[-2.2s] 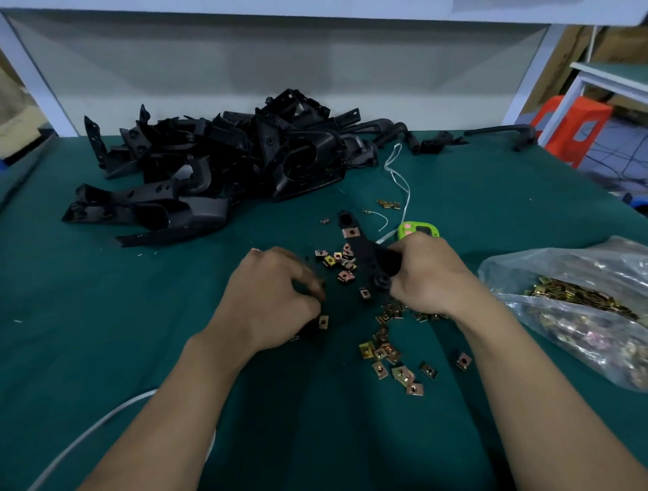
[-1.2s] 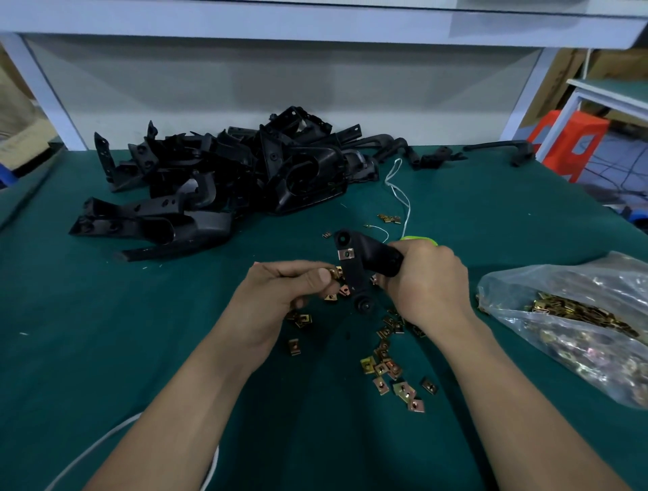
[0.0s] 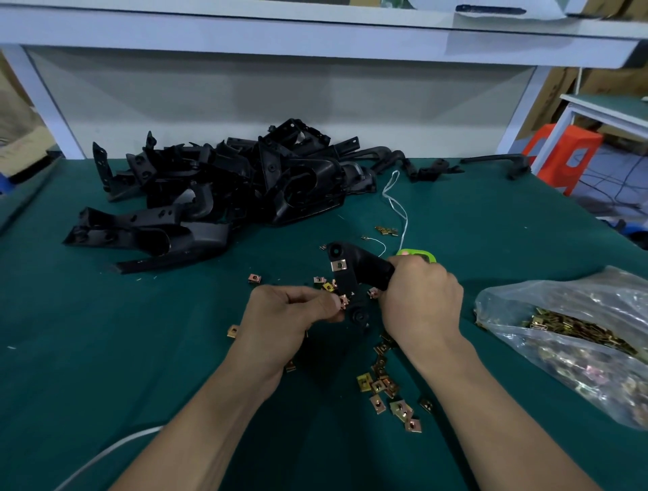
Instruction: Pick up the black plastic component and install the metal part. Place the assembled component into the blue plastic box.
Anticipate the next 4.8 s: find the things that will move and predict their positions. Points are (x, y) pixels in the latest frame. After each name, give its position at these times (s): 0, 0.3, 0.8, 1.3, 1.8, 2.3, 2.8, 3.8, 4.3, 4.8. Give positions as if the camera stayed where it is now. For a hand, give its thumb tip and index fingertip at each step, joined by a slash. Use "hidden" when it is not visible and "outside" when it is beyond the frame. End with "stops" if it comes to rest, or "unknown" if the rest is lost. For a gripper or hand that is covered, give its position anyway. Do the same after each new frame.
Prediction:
black plastic bracket: (362, 267) (357, 271) (403, 249) outside outside hidden hidden hidden hidden hidden
black plastic bracket: (306, 198) (306, 198) (306, 198) hidden hidden hidden hidden (291, 208) (386, 265) (384, 253)
left hand: (339, 300)/(340, 308) (341, 300)/(342, 310) (389, 247)/(398, 219) outside outside outside (461, 229)/(487, 227) (287, 311)/(293, 304) (320, 325)/(322, 301) (336, 326)/(343, 304)
right hand: (399, 281)/(386, 278) (393, 288)/(383, 285) (401, 287)/(407, 285) outside outside outside (536, 272)/(524, 266) (277, 226)/(289, 215) (385, 283)/(371, 240) (392, 285)/(380, 264)

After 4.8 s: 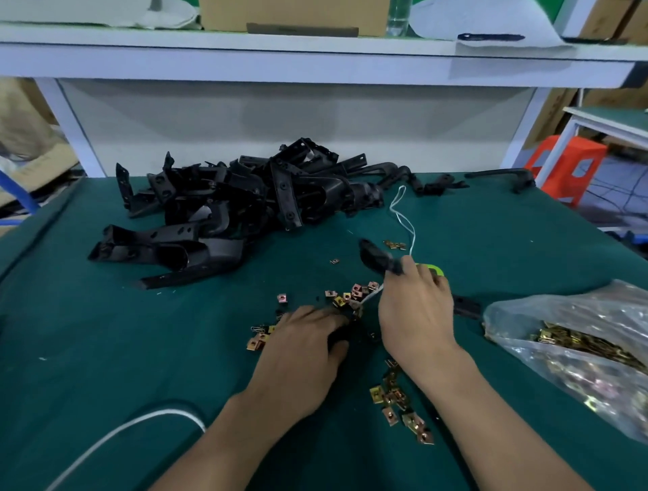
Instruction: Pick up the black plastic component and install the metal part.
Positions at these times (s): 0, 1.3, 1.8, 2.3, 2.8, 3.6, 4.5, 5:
black plastic bracket: (393, 268) (388, 297) (388, 297) (404, 287) (383, 286) (375, 297) (378, 291) (369, 299)
left hand: (348, 339)/(354, 317) (317, 346)/(336, 331) (341, 349)/(350, 334) (351, 363)/(361, 346) (334, 340)/(352, 322) (335, 339)/(344, 322) (327, 305)/(339, 303) (335, 311)/(340, 308)
right hand: (401, 300)/(389, 278) (406, 305)/(394, 290) (402, 316)/(407, 313) (426, 309)/(431, 305) (377, 303)/(389, 302) (369, 322)/(386, 328) (414, 306)/(399, 296) (396, 314)/(393, 307)

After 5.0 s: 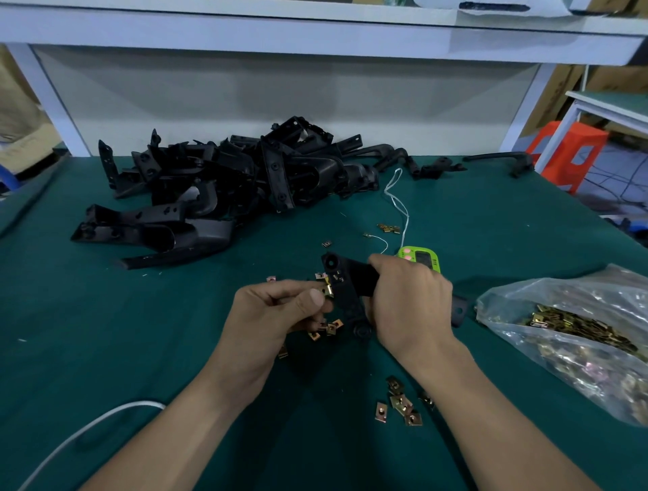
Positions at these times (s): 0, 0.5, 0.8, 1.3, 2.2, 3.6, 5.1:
black plastic bracket: (358, 280) (348, 284) (341, 286) (340, 292) (375, 270) (365, 275) (362, 269)
small brass clip nut: (328, 290) (317, 292) (309, 292) (328, 277) (357, 257) (351, 248) (368, 250)
left hand: (323, 292)/(329, 289) (309, 275)/(323, 299) (294, 274)/(311, 293) (302, 277)/(312, 298) (313, 314)/(323, 284) (295, 292)/(305, 284) (325, 312)/(317, 310)
right hand: (387, 297)/(384, 289) (383, 294)/(371, 290) (376, 301)/(362, 293) (373, 291)/(355, 286) (396, 298)/(389, 280) (356, 295)/(367, 291) (322, 311)/(322, 303)

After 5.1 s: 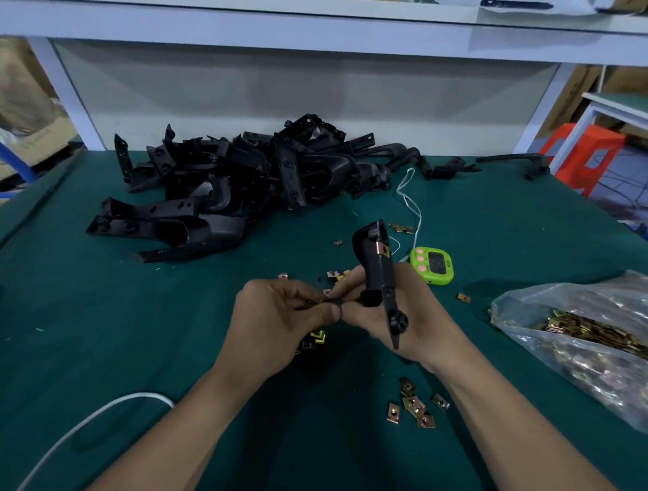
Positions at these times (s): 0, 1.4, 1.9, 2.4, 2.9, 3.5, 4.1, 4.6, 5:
black plastic bracket: (377, 268) (369, 285) (365, 283) (369, 280) (360, 282) (349, 284) (354, 273) (350, 276) (342, 264)
small brass clip nut: (383, 249) (351, 277) (346, 274) (350, 270) (338, 283) (326, 277) (335, 266) (330, 268) (315, 255)
small brass clip nut: (335, 302) (329, 298) (341, 311) (340, 306) (341, 319) (334, 308) (327, 299) (328, 302) (307, 287)
left hand: (338, 310)/(331, 308) (323, 297)/(334, 290) (345, 318)/(338, 300) (339, 311)/(344, 295) (340, 322)/(344, 293) (333, 311)/(328, 284) (355, 307)/(351, 322) (342, 307)/(337, 324) (324, 286)/(310, 311)
right hand: (336, 310)/(336, 301) (368, 295)/(369, 284) (368, 298)/(370, 286) (374, 297)/(378, 289) (390, 292)/(380, 287) (382, 302)/(373, 297) (393, 289)/(380, 287) (376, 296)/(372, 294) (340, 289)/(352, 274)

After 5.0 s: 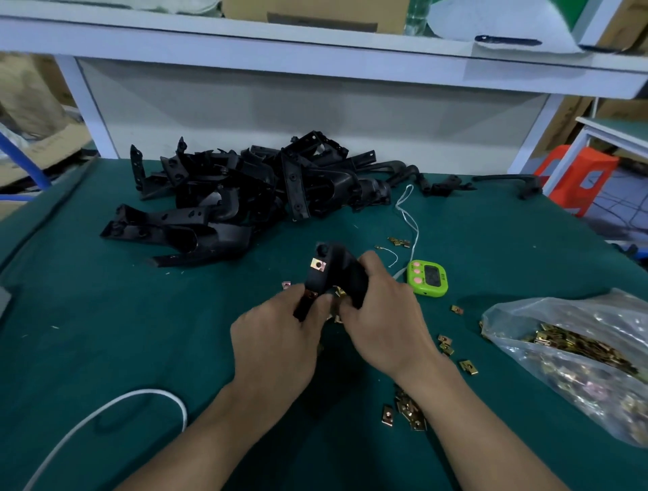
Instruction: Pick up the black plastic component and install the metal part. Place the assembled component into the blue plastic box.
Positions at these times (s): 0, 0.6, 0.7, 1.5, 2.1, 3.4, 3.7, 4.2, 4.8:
black plastic bracket: (343, 273) (471, 294) (529, 300) hidden hidden hidden hidden hidden hidden
black plastic bracket: (310, 188) (310, 188) (310, 188) hidden hidden (336, 167) (341, 233) (384, 226) (375, 240)
small brass clip nut: (318, 264) (433, 224) hidden hidden hidden hidden hidden hidden hidden
left hand: (326, 294)/(312, 317) (445, 234)/(452, 229) (506, 231)/(499, 227) outside (467, 213)/(490, 213) (252, 283)/(271, 280) (310, 301)/(316, 269) (312, 302)/(318, 301) (298, 294)/(297, 275)
right hand: (340, 296)/(353, 283) (459, 326)/(448, 301) (529, 335)/(510, 320) outside (512, 255)/(491, 256) (343, 203)/(344, 176) (355, 256)/(359, 257) (371, 274)/(397, 284) (352, 273)/(365, 280)

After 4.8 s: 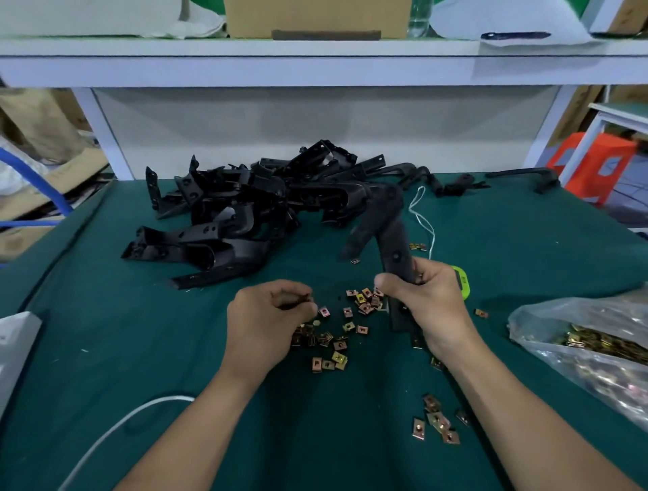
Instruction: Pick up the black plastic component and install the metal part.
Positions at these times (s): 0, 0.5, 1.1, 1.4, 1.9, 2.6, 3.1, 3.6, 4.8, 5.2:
black plastic bracket: (393, 248) (374, 265) (367, 275) (370, 277) (365, 282) (360, 287) (363, 285) (368, 277) (370, 272) (337, 291)
small brass clip nut: hidden (323, 311) (327, 308) (329, 309) (327, 323) (326, 321) (332, 305) (332, 308) hidden hidden
left hand: (318, 306)/(316, 287) (326, 315)/(318, 307) (327, 317)/(331, 297) (328, 319)/(328, 303) (328, 332)/(325, 319) (328, 316)/(331, 317) (336, 312)/(340, 301) (335, 314)/(334, 308) (305, 298)/(303, 293) (290, 306)/(300, 291)
right hand: (372, 282)/(385, 288) (344, 313)/(351, 285) (330, 311)/(348, 306) (330, 314)/(352, 305) (329, 323)/(346, 315) (327, 325)/(335, 326) (333, 308)/(342, 319) (333, 310)/(341, 311) (369, 310)/(382, 318) (347, 321)/(366, 323)

